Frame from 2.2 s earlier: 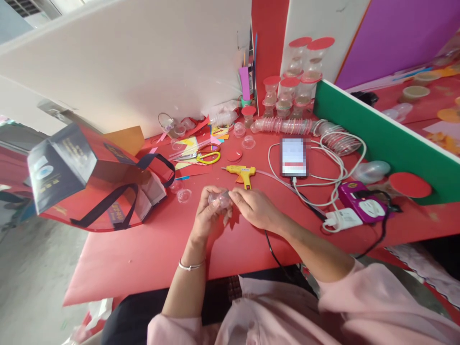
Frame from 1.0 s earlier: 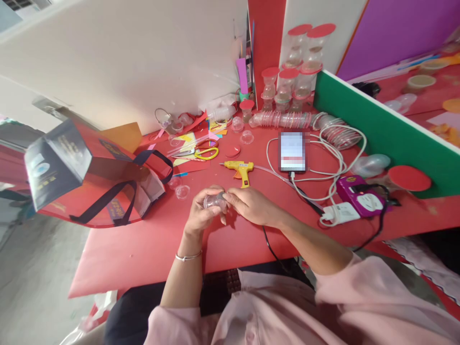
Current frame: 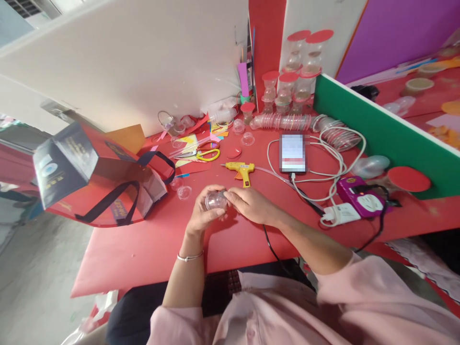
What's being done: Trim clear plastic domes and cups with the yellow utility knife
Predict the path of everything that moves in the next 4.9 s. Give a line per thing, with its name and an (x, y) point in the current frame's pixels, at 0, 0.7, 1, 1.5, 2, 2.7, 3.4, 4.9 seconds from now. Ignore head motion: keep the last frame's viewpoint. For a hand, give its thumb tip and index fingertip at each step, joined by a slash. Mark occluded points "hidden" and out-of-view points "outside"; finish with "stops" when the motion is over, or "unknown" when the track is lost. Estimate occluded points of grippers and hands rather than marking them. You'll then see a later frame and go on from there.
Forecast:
left hand: (223, 210)/(223, 190) (226, 213)/(225, 197) (225, 214)/(224, 199) (225, 215)/(223, 199) (228, 213)/(225, 197) (227, 214)/(224, 198) (226, 215)/(224, 197) (226, 214)/(221, 194)

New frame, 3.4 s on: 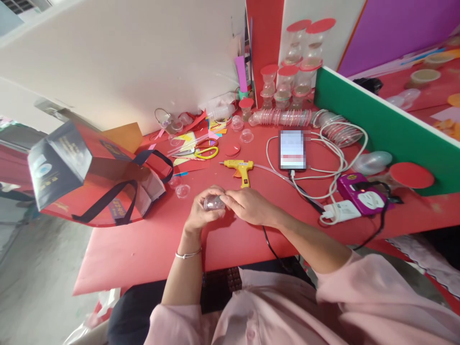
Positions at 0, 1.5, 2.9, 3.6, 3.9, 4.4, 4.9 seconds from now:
clear plastic dome cup: (213, 202) (214, 200) (217, 203) (208, 195) (213, 192) (205, 191) (206, 192)
yellow and black utility knife: hidden (226, 192) (241, 185) (236, 182) (235, 182) (230, 182) (228, 187)
left hand: (224, 213)/(222, 196) (224, 213)/(219, 193) (226, 218)/(224, 181) (205, 195)/(211, 186) (205, 194)/(211, 178) (211, 197)/(207, 184) (216, 197)/(208, 182)
right hand: (221, 196)/(227, 207) (223, 190)/(231, 204) (226, 183)/(238, 194) (230, 185)/(228, 179) (235, 185)/(230, 184) (228, 185)/(225, 182) (226, 189)/(224, 190)

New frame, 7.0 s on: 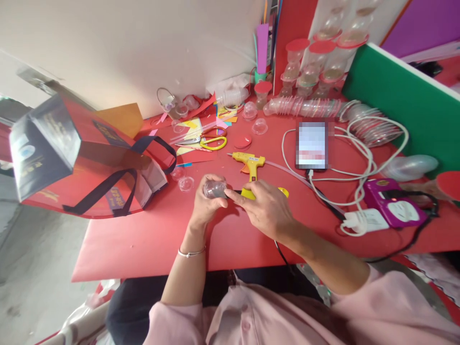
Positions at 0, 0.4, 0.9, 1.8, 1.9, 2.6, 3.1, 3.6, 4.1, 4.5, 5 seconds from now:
clear plastic dome cup: (214, 189) (215, 190) (214, 191) (213, 190) (213, 191) (215, 189) (212, 187) (206, 189) (219, 201) (221, 200) (217, 198)
left hand: (225, 206)/(220, 182) (225, 209)/(221, 180) (227, 207)/(221, 183) (224, 208)/(219, 182) (224, 207)/(219, 181) (204, 191)/(219, 182) (226, 195)/(216, 174) (200, 178)/(208, 180) (222, 189)/(223, 181) (227, 192)/(225, 187) (222, 185)/(222, 190)
right hand: (245, 198)/(226, 191) (245, 200)/(226, 193) (244, 200)/(226, 192) (242, 202)/(226, 193) (242, 202)/(226, 193) (241, 201)/(227, 189) (242, 199)/(228, 191) (242, 201)/(226, 195) (246, 197)/(236, 188) (245, 195)/(239, 194) (245, 193)/(240, 190)

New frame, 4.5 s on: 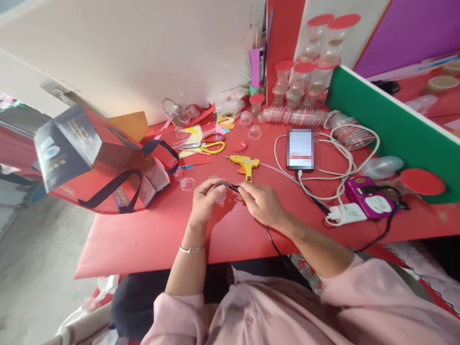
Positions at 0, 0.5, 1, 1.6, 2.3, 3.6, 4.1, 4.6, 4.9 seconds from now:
clear plastic dome cup: (219, 196) (215, 194) (215, 190) (233, 195) (211, 186) stops
yellow and black utility knife: (236, 189) (236, 187) (246, 186) (250, 187) (235, 186) (242, 189) stops
left hand: (224, 188)/(223, 184) (220, 183)/(220, 187) (205, 175)/(215, 180) (229, 189)/(240, 180) (223, 195)/(216, 176) (226, 198)/(214, 179) (224, 196)/(216, 183) (224, 199)/(215, 182) (222, 203)/(214, 181)
right hand: (240, 190)/(235, 191) (240, 189)/(236, 187) (234, 191)/(234, 182) (236, 190)/(237, 184) (239, 194)/(228, 181) (238, 196)/(227, 187) stops

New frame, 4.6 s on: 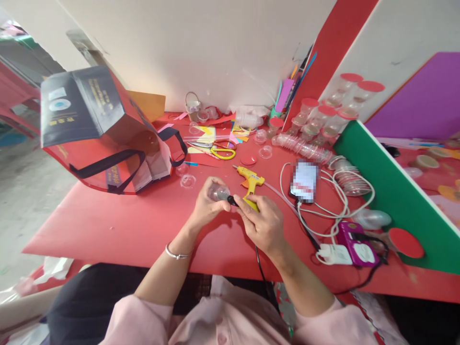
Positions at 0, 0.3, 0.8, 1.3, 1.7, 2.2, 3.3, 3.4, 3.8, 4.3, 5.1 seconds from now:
clear plastic dome cup: (218, 193) (219, 193) (219, 194) (219, 194) (220, 193) (219, 193) (226, 200) (225, 200) (224, 200) (220, 196) (233, 201)
yellow and black utility knife: (249, 203) (249, 204) (249, 205) (249, 204) (250, 204) (250, 203) (249, 198) (247, 197) (247, 197) (257, 199) (256, 201)
left hand: (232, 208)/(222, 188) (230, 212)/(222, 187) (231, 211)/(224, 189) (230, 210)/(223, 189) (231, 202)/(223, 188) (233, 200)/(222, 187) (230, 194)/(230, 196) (229, 194)/(231, 190) (233, 193)/(231, 199) (215, 177)/(223, 183) (241, 204)/(238, 199)
right hand: (241, 210)/(235, 197) (241, 211)/(234, 198) (241, 211)/(234, 198) (241, 210)/(234, 197) (240, 209)/(235, 195) (241, 209)/(236, 195) (256, 197)/(247, 190) (253, 198)/(246, 191) (254, 199)/(248, 190) (244, 203)/(250, 189) (239, 206)/(242, 197)

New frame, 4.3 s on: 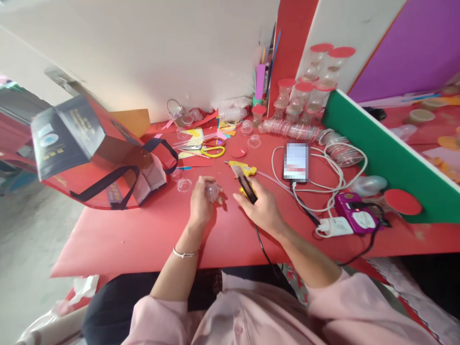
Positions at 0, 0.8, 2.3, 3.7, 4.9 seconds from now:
clear plastic dome cup: (212, 193) (225, 194) (216, 190) (205, 191) (206, 194)
yellow and black utility knife: (247, 188) (246, 190) (238, 185) (242, 193) (241, 196)
left hand: (203, 176)/(213, 180) (232, 196)/(230, 192) (224, 193)/(214, 182) (223, 198)/(205, 183) (222, 202)/(209, 187)
right hand: (235, 194)/(239, 180) (230, 198)/(233, 189) (242, 189)/(234, 180) (235, 200)/(228, 188) (235, 203)/(226, 190)

